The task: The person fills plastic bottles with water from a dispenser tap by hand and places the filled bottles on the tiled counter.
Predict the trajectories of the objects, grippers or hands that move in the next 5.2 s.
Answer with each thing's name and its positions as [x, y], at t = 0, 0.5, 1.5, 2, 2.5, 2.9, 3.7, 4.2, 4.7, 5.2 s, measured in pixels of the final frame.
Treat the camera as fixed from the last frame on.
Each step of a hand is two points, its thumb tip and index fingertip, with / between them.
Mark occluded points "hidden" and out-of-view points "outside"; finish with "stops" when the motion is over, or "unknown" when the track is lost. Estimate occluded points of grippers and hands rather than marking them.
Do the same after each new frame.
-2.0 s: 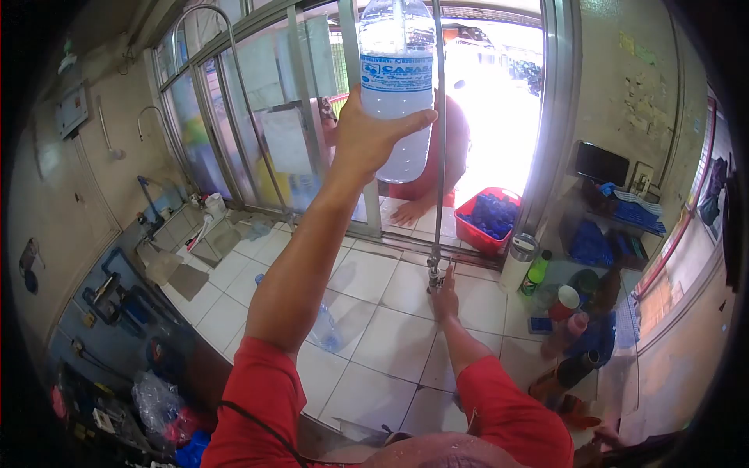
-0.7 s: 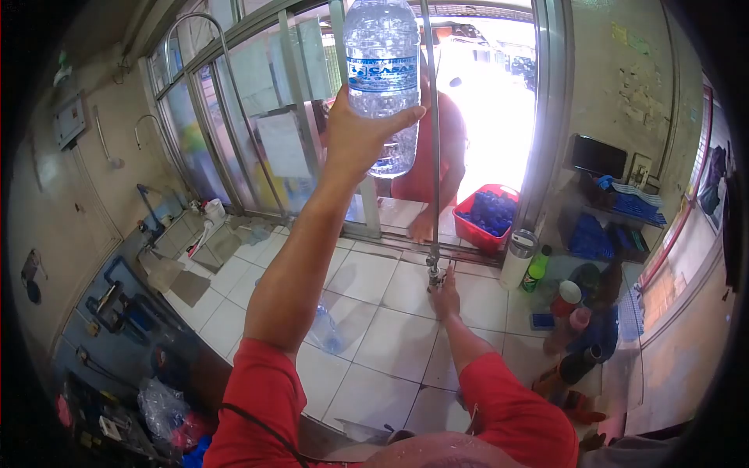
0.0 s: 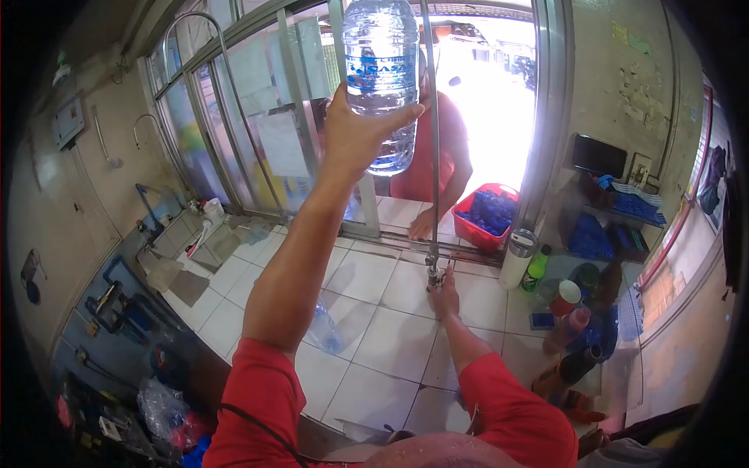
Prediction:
clear plastic bottle with blue label: [382, 84] [380, 82] [392, 253] [352, 275] [353, 268] [405, 196] [405, 196] [405, 196] hidden hidden
clear plastic bottle with blue label: [324, 330] [324, 330] [324, 330] [324, 330] [324, 330] [339, 272] [393, 85] [391, 84] [385, 84] [384, 82]
left hand: [413, 113]/[380, 91] [413, 114]/[382, 93] [416, 292]/[387, 259] [408, 309]/[389, 286] [339, 359]/[315, 347] [363, 311]/[332, 284] [411, 122]/[372, 99] [413, 118]/[374, 98] [410, 117]/[379, 99] [415, 111]/[379, 95]
right hand: [431, 288]/[450, 266] [431, 289]/[450, 266] [409, 320]/[424, 284] [397, 322]/[403, 296] [398, 302]/[407, 282] [430, 286]/[447, 270] stops

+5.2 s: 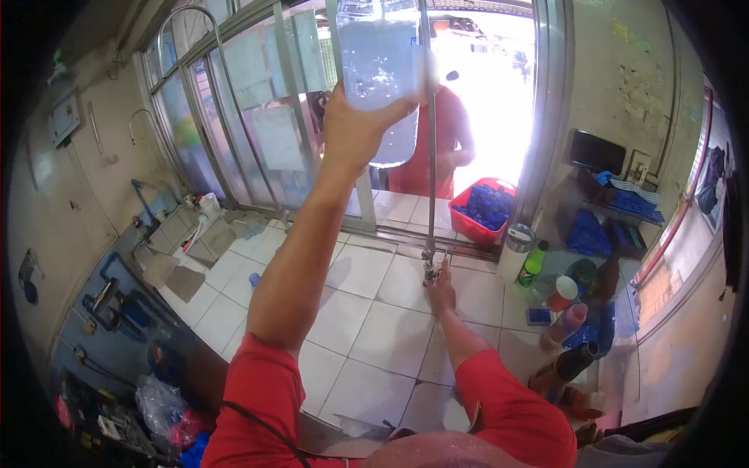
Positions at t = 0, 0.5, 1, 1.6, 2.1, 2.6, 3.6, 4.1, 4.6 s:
clear plastic bottle with blue label: [380, 73] [380, 69] [379, 68] [376, 67] [376, 67] [376, 66] [311, 278] [311, 254] [406, 194]
left hand: [412, 103]/[376, 87] [414, 104]/[374, 85] [413, 103]/[376, 84] [407, 104]/[374, 85] [406, 104]/[374, 84] [406, 104]/[372, 83] [394, 312]/[380, 286] [306, 323]/[281, 317] [305, 314]/[273, 295]
right hand: [428, 282]/[446, 260] [428, 282]/[446, 259] [427, 283]/[445, 260] [428, 281]/[446, 260] [427, 282]/[446, 261] [427, 282]/[445, 261] [383, 322]/[396, 298] [385, 288]/[395, 266] [425, 283]/[444, 266]

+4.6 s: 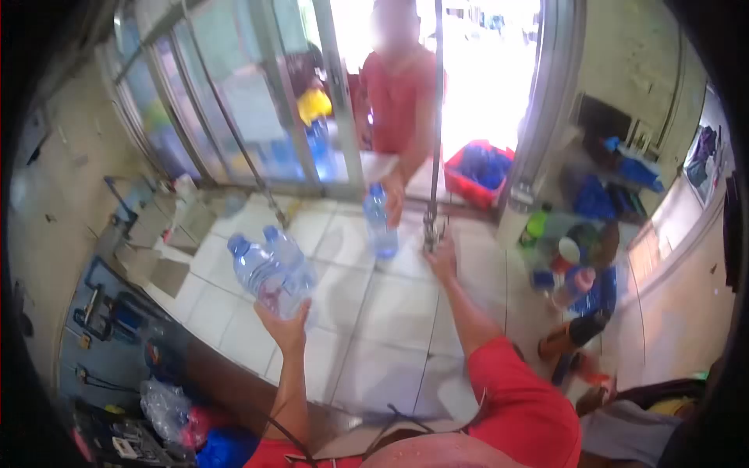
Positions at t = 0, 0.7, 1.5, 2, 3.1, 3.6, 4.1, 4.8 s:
clear plastic bottle with blue label: [264, 277] [408, 14] [408, 8] [402, 7] [403, 5] [398, 5] stops
left hand: [305, 300]/[266, 283] [446, 73]/[385, 39] [451, 56]/[395, 30] [443, 53]/[389, 31] [448, 49]/[395, 28] [442, 50]/[394, 25] [443, 51]/[396, 28] [432, 50]/[398, 29]

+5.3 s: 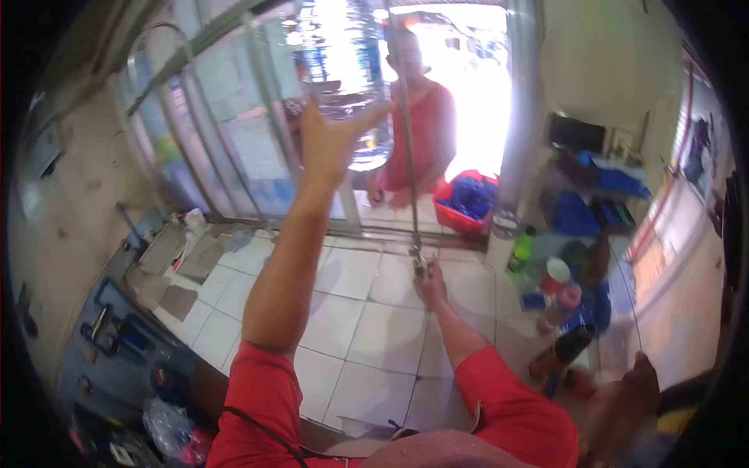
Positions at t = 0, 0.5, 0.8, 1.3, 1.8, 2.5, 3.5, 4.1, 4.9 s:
clear plastic bottle with blue label: [345, 76] [397, 278] [379, 262] [375, 249] [398, 181] stops
clear plastic bottle with blue label: [309, 304] [309, 304] [309, 304] [309, 304] [309, 304] [307, 119] [354, 72] [356, 79] [346, 69]
left hand: [385, 113]/[345, 96] [386, 282]/[373, 269] [385, 269]/[371, 261] [390, 278]/[375, 259] [309, 309]/[276, 301] [346, 172]/[311, 136] [384, 95]/[348, 82] stops
right hand: [416, 280]/[433, 259] [420, 333]/[439, 310] [419, 330]/[438, 310] [420, 331]/[436, 313] [423, 310]/[442, 296] [418, 278]/[433, 257] stops

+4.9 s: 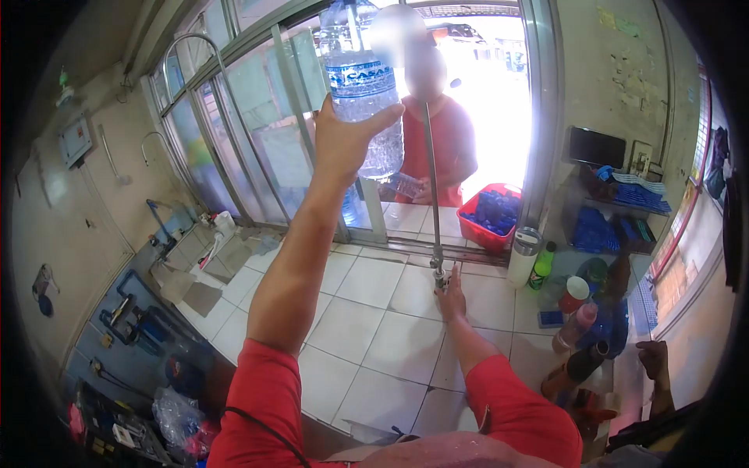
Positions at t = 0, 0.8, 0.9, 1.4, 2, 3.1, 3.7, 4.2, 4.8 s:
clear plastic bottle with blue label: [363, 89] [361, 88] [361, 88] [361, 89] [360, 88] [374, 173] [391, 258] [396, 258] [369, 333]
left hand: [395, 111]/[368, 96] [396, 116]/[365, 98] [395, 116]/[368, 97] [398, 115]/[368, 96] [399, 115]/[367, 95] [403, 193]/[382, 170] [404, 278]/[392, 266] [413, 276]/[399, 263] outside
right hand: [438, 290]/[455, 266] [438, 291]/[456, 267] [438, 291]/[456, 268] [438, 290]/[456, 267] [439, 290]/[457, 267] [436, 302]/[451, 281] [425, 439]/[445, 426] outside outside

